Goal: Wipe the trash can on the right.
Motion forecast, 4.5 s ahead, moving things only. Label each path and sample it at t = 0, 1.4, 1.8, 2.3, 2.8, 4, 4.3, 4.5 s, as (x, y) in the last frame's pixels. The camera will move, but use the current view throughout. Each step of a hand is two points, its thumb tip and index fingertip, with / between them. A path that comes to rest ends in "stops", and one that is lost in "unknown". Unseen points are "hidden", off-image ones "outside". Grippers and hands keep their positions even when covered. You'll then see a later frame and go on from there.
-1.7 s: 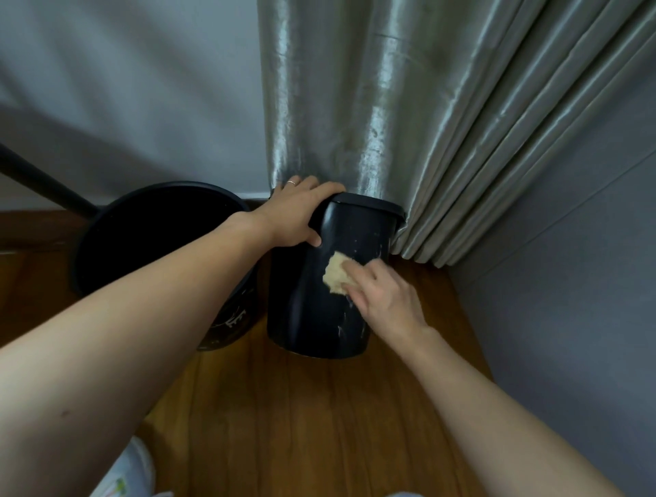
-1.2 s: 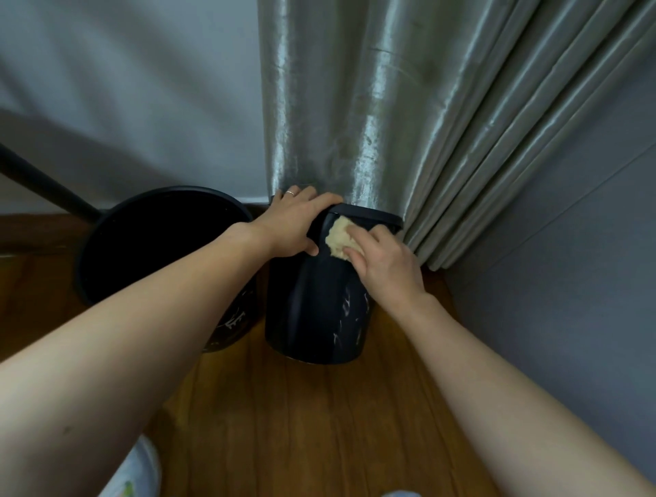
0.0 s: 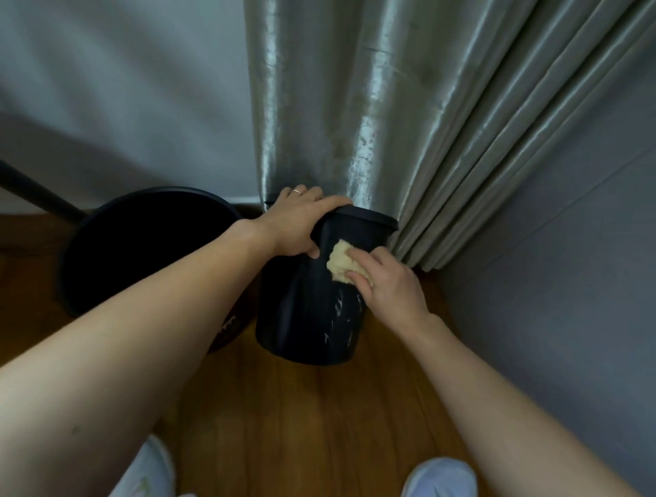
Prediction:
pale yellow cleaning cloth: (344, 262) (324, 305) (338, 288) (336, 294) (316, 348) (322, 295) (332, 237) (351, 236)
left hand: (318, 252)/(348, 195) (308, 249)/(331, 190) (306, 249)/(329, 191) (302, 248)/(325, 191) (335, 254)/(348, 192) (317, 253)/(333, 195) (320, 253)/(336, 194) (318, 255)/(335, 200)
right hand: (349, 273)/(349, 253) (332, 317)/(332, 295) (344, 299)/(345, 277) (343, 304)/(343, 283) (327, 354)/(322, 336) (332, 304)/(329, 286) (337, 246)/(338, 225) (355, 237)/(358, 220)

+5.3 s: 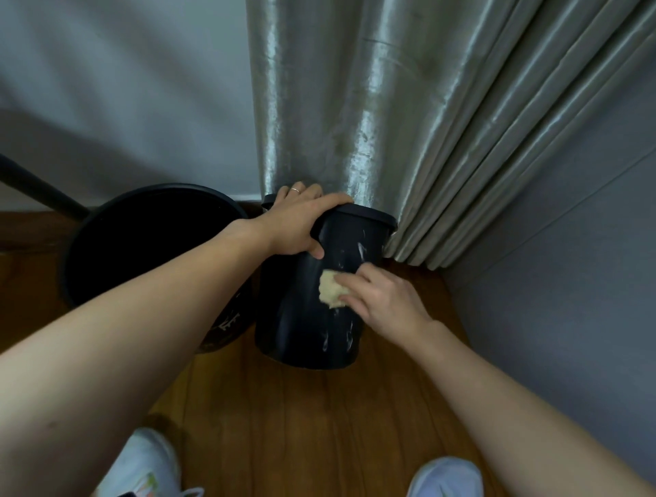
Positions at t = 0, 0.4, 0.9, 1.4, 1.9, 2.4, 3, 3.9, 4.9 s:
black trash can with white smears: (316, 285) (316, 286) (316, 285) (315, 284) (315, 284) (315, 280) (320, 283) (322, 301) (322, 304)
pale yellow cleaning cloth: (332, 289) (329, 301) (326, 334) (324, 341) (321, 344) (320, 357) (326, 325) (344, 260) (349, 259)
left hand: (325, 253)/(350, 194) (323, 253)/(348, 194) (322, 252)/(347, 193) (320, 250)/(342, 191) (318, 250)/(339, 189) (331, 251)/(343, 190) (327, 249)/(348, 190) (321, 261)/(346, 205) (316, 262)/(345, 207)
right hand: (345, 296)/(341, 278) (342, 309)/(337, 291) (340, 341)/(333, 324) (335, 344)/(330, 326) (333, 348)/(327, 330) (331, 366)/(324, 344) (339, 332)/(332, 314) (346, 267)/(347, 246) (354, 266)/(354, 250)

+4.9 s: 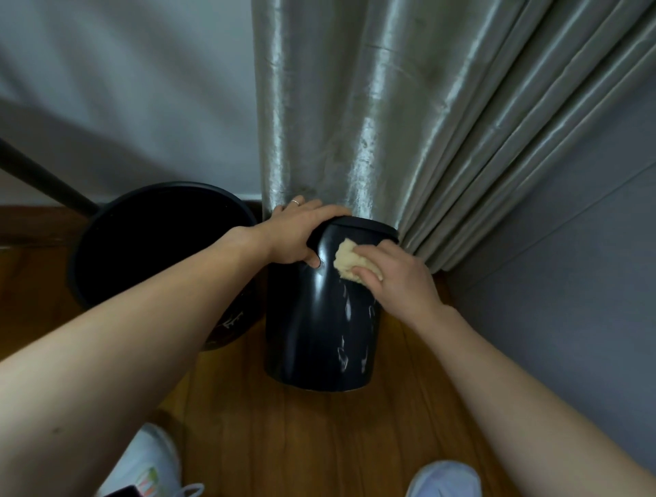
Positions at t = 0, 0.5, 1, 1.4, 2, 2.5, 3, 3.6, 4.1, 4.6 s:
black trash can with white smears: (323, 305) (324, 307) (326, 311) (333, 329) (331, 343) (329, 345) (329, 347) (327, 343) stops
pale yellow cleaning cloth: (352, 261) (351, 283) (357, 279) (362, 295) (358, 308) (352, 329) (354, 325) (338, 385) (335, 405) (342, 369)
left hand: (318, 263)/(348, 209) (317, 263)/(348, 210) (325, 277)/(351, 221) (325, 290)/(355, 234) (333, 311)/(351, 244) (327, 310)/(350, 246) (332, 320)/(352, 249) (325, 319)/(347, 247) (324, 318)/(346, 248) (318, 318)/(340, 246)
right hand: (356, 268)/(356, 252) (356, 290)/(355, 273) (360, 283)/(361, 264) (365, 298)/(365, 280) (359, 309)/(359, 288) (356, 337)/(352, 317) (353, 330)/(356, 306) (344, 393)/(340, 370) (344, 408)/(341, 385) (344, 376)/(345, 355)

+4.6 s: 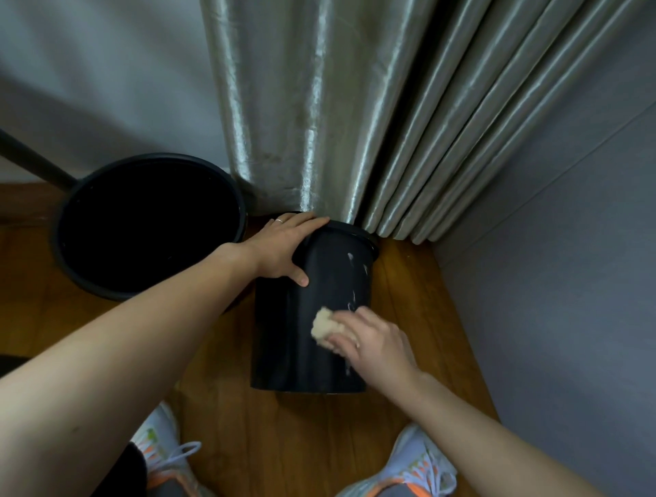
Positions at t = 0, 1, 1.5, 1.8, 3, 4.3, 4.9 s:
pale yellow cleaning cloth: (328, 329) (315, 366) (319, 364) (319, 358) (323, 252) (335, 269) (335, 291)
left hand: (305, 284)/(325, 215) (322, 281)/(344, 220) (314, 275)/(332, 214) (304, 288)/(329, 214) (306, 289)/(334, 217) (313, 290)/(337, 221) (307, 290)/(332, 220)
right hand: (330, 335)/(331, 316) (320, 371)/(318, 348) (323, 371)/(320, 348) (326, 364)/(323, 343) (323, 246)/(324, 231) (334, 269)/(335, 254) (336, 296)/(336, 280)

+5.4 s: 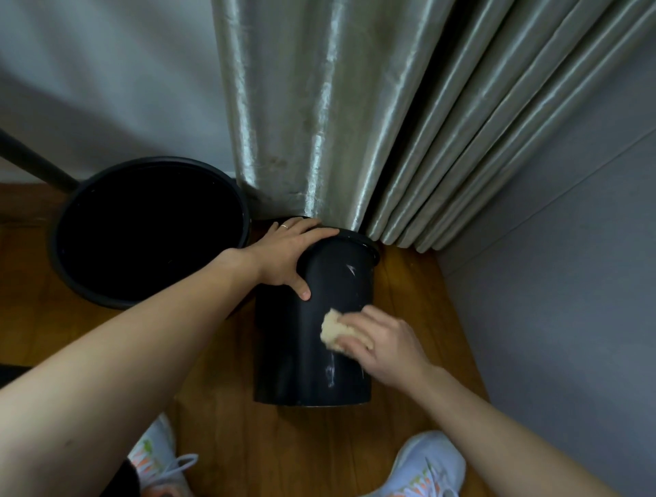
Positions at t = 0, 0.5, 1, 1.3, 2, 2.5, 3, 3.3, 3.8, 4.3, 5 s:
pale yellow cleaning cloth: (337, 330) (326, 372) (324, 384) (323, 363) (318, 377) (329, 290) (323, 263) (344, 255) (354, 283) (345, 262) (345, 260)
right hand: (339, 336)/(338, 318) (330, 379)/(328, 358) (331, 386)/(329, 367) (327, 369)/(327, 348) (326, 387)/(322, 360) (330, 294)/(328, 273) (325, 260)/(326, 243) (342, 253)/(349, 238) (344, 267)/(353, 260) (347, 276)/(351, 259) (341, 267)/(345, 255)

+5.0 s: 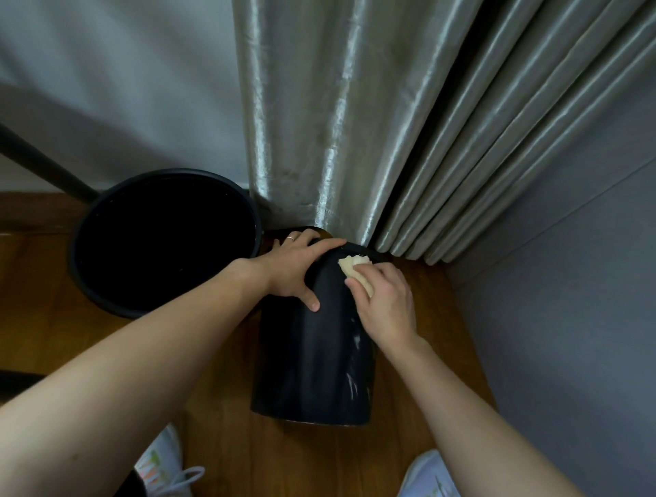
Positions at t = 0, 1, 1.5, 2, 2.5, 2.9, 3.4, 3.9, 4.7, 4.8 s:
pale yellow cleaning cloth: (356, 273) (345, 277) (361, 276) (358, 271) (344, 298) (345, 282) (335, 323) (327, 369) (333, 352) (328, 395)
left hand: (319, 309)/(343, 237) (319, 309)/(345, 238) (333, 305)/(352, 238) (332, 306)/(353, 237) (324, 306)/(344, 235) (322, 307)/(341, 235) stops
right hand: (352, 280)/(356, 267) (349, 288)/(350, 271) (360, 283)/(368, 266) (356, 276)/(362, 258) (348, 308)/(348, 292) (348, 292)/(348, 273) (342, 338)/(339, 318) (337, 383)/(332, 365) (340, 367)/(336, 348) (340, 406)/(332, 387)

